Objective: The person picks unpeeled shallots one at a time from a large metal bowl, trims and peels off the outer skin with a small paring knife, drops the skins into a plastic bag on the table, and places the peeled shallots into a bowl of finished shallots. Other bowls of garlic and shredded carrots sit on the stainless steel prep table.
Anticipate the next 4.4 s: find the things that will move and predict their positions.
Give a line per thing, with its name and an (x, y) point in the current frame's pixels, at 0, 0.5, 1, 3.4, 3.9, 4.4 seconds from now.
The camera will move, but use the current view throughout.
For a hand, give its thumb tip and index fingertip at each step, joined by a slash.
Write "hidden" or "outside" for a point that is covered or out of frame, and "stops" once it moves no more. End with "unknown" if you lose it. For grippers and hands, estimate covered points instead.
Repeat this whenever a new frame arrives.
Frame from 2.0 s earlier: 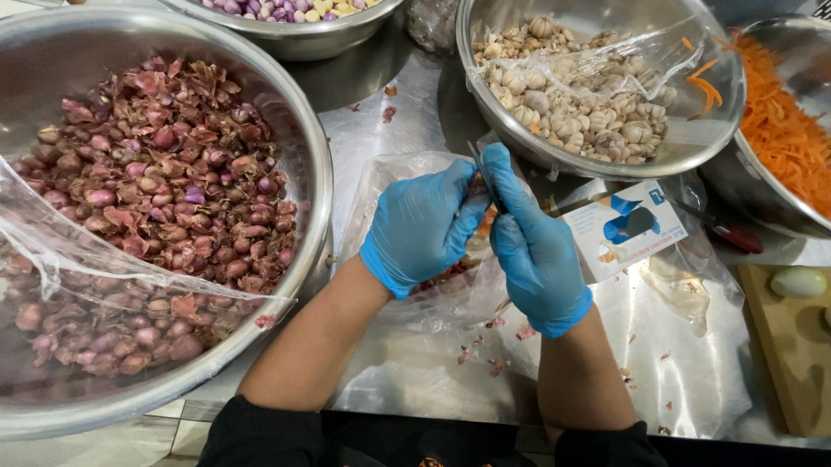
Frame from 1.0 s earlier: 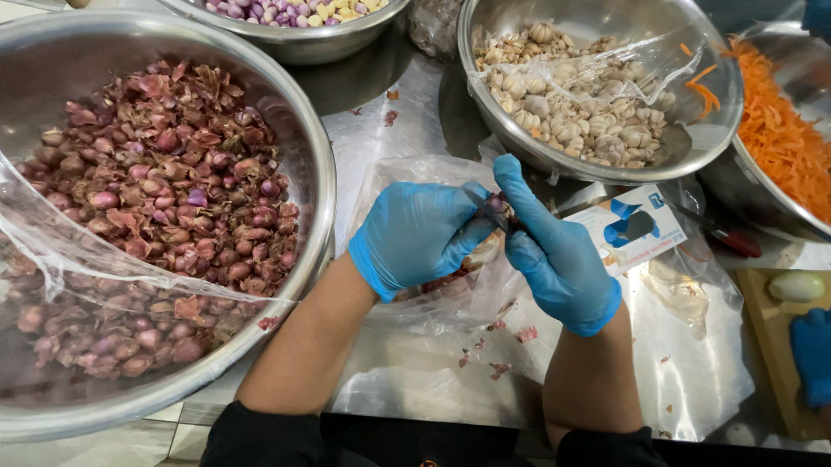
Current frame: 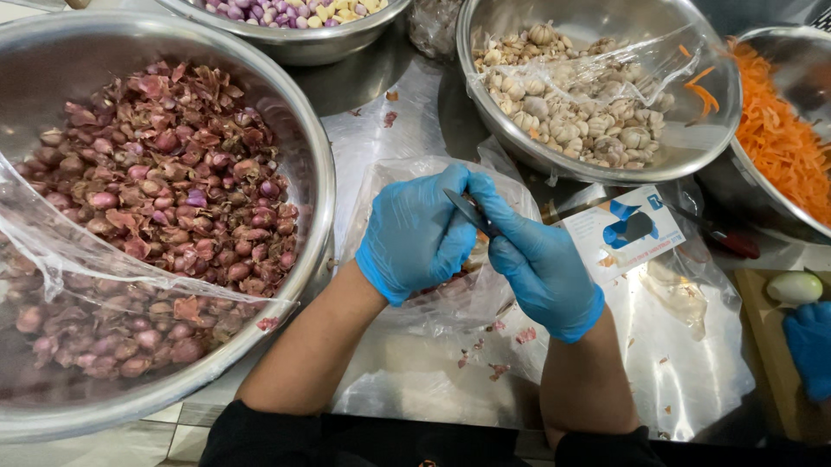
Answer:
small paring knife: (478, 219) (485, 219) (506, 202) (505, 373) hidden hidden
round purple shallot: (471, 206) (464, 216) (475, 205) (397, 186) hidden hidden
left hand: (473, 219)/(478, 187) (485, 222)/(477, 196) (481, 224)/(486, 185) (407, 174)/(413, 192) (483, 195)/(487, 208) (478, 165)/(489, 173)
right hand: (501, 243)/(490, 191) (501, 248)/(482, 198) (516, 226)/(507, 170) (690, 342)/(690, 310) (500, 232)/(505, 167) (511, 230)/(501, 165)

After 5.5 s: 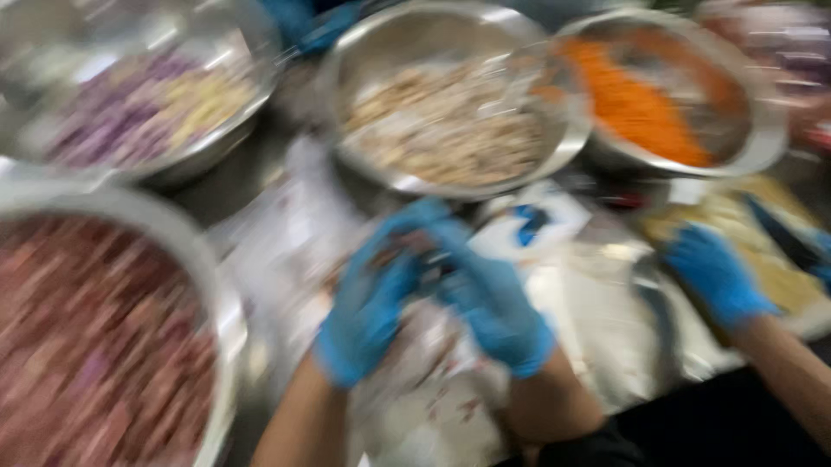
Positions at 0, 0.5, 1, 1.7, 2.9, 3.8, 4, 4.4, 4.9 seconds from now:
small paring knife: hidden hidden hidden (398, 269) (418, 230) (384, 253) (385, 252) (387, 245) (407, 241)
round purple shallot: hidden hidden hidden (347, 244) (391, 229) (354, 223) (355, 226) (357, 229) (372, 224)
left hand: (412, 265)/(422, 237) (407, 235)/(399, 214) (398, 243)/(399, 240) (352, 231)/(367, 251) (388, 219)/(399, 235) (350, 239)/(371, 238) (354, 240)/(371, 247) (356, 218)/(361, 229) (376, 229)/(382, 223)
right hand: (436, 285)/(413, 240) (377, 305)/(358, 260) (376, 318)/(353, 266) (404, 280)/(384, 222) (435, 240)/(422, 238) (400, 266)/(380, 208) (397, 270)/(374, 215) (400, 270)/(376, 218) (411, 262)/(404, 189)

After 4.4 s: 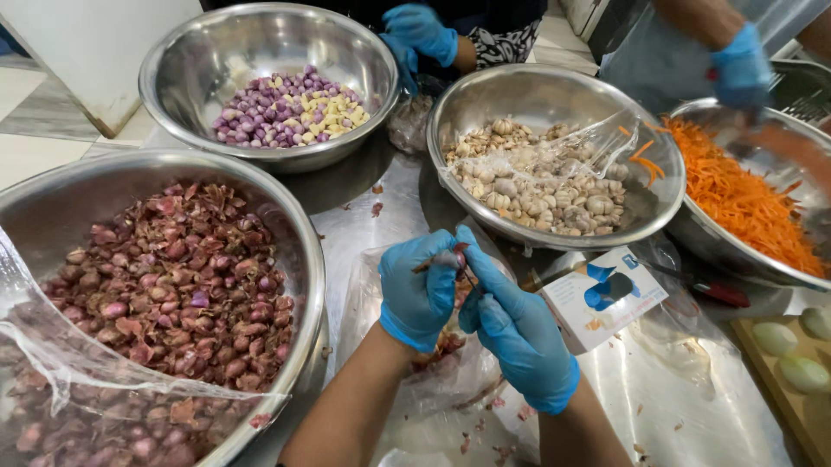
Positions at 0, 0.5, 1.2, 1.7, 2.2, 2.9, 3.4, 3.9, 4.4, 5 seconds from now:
small paring knife: (474, 280) (493, 281) (477, 277) (514, 301) (487, 277) (505, 276) (518, 264) (493, 271) (494, 266) (501, 288)
round purple shallot: (454, 258) (468, 256) (469, 267) (477, 265) (478, 287) (479, 254) (463, 241) (473, 250) (483, 246) (486, 270)
left hand: (460, 247)/(455, 259) (472, 262)/(476, 258) (481, 281)/(481, 270) (481, 271)/(491, 263) (496, 294)/(487, 279) (490, 255)/(505, 250) (457, 256)/(462, 222) (465, 265)/(473, 233) (480, 250)/(485, 210) (487, 278)/(487, 276)
right hand: (481, 307)/(469, 253) (493, 302)/(503, 232) (494, 298)/(495, 250) (534, 287)/(495, 246) (500, 303)/(491, 248) (511, 290)/(503, 236) (520, 282)/(534, 218) (498, 280)/(492, 231) (507, 274)/(494, 235) (508, 305)/(500, 247)

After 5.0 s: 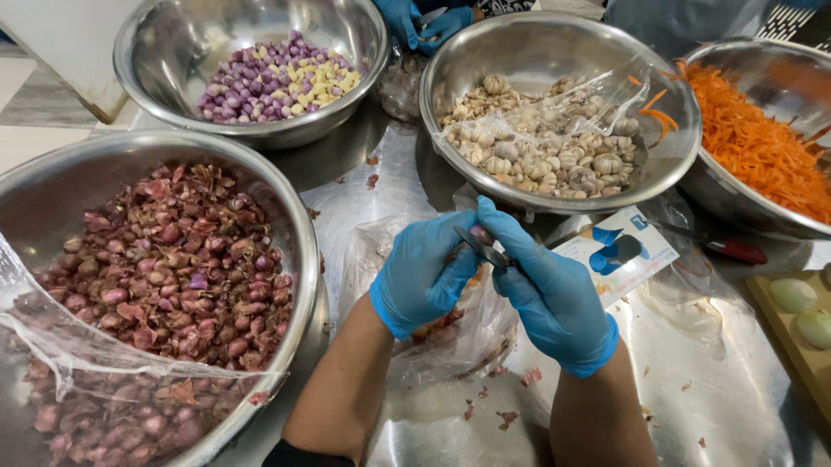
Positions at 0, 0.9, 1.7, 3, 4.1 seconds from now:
small paring knife: (493, 256) (558, 252) (458, 256) (466, 256) (507, 255)
round purple shallot: (478, 237) (451, 317) hidden hidden hidden
small reddish shallot: hidden hidden (389, 211) (454, 236) (481, 225)
left hand: (478, 246)/(479, 243) (458, 300)/(450, 280) (409, 199)/(413, 203) (458, 261)/(445, 233) (483, 245)/(482, 215)
right hand: (502, 272)/(491, 212) (576, 259)/(553, 243) (470, 273)/(461, 255) (485, 275)/(475, 217) (514, 254)/(502, 240)

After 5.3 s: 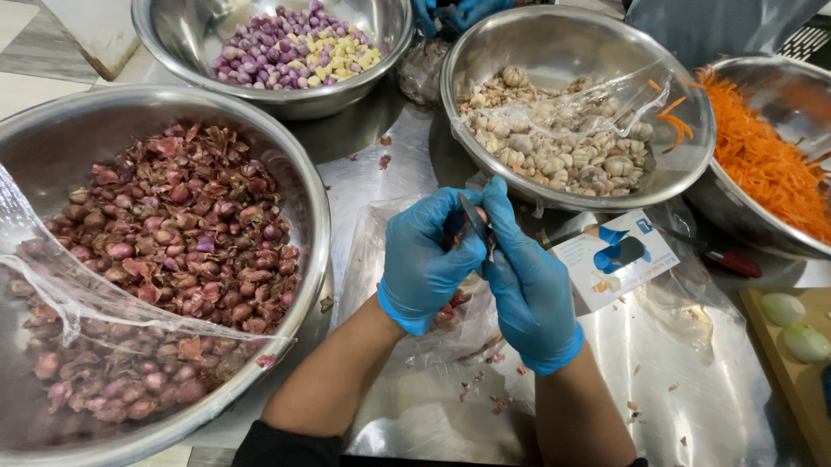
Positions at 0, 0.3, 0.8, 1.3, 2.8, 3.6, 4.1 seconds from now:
small paring knife: (484, 236) (505, 231) (510, 243) (500, 255) (501, 244) (508, 244) (521, 248)
small reddish shallot: (478, 217) (483, 217) (484, 214) (487, 222) (489, 210) (491, 219) (502, 233)
left hand: (484, 223)/(485, 219) (484, 222)/(494, 209) (487, 220)/(495, 203) (485, 244)/(487, 205) (481, 221)/(485, 195) (489, 222)/(492, 211) (497, 240)/(501, 218)
right hand: (500, 255)/(505, 197) (508, 244)/(500, 197) (522, 242)/(502, 205) (503, 265)/(499, 206) (508, 263)/(507, 202) (511, 260)/(514, 197) (530, 260)/(523, 219)

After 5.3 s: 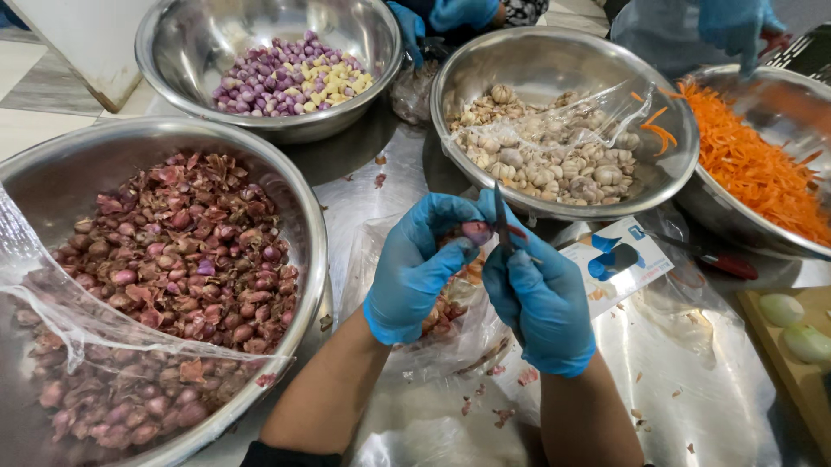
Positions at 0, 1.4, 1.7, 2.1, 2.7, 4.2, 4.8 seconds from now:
small paring knife: (506, 249) (501, 256) (479, 249) (496, 259) (500, 239) hidden (484, 251)
small reddish shallot: (475, 232) (449, 225) (461, 222) (461, 219) (465, 210) (464, 224) (469, 241)
left hand: (472, 241)/(475, 217) (450, 222)/(460, 193) (451, 233)/(462, 194) (466, 233)/(468, 203) (452, 220)/(464, 199) (463, 237)/(465, 215) (473, 253)/(471, 236)
right hand: (515, 252)/(496, 213) (510, 251)/(491, 210) (484, 269)/(479, 211) (497, 261)/(485, 212) (501, 262)/(527, 188) (494, 271)/(491, 202) (494, 261)/(494, 208)

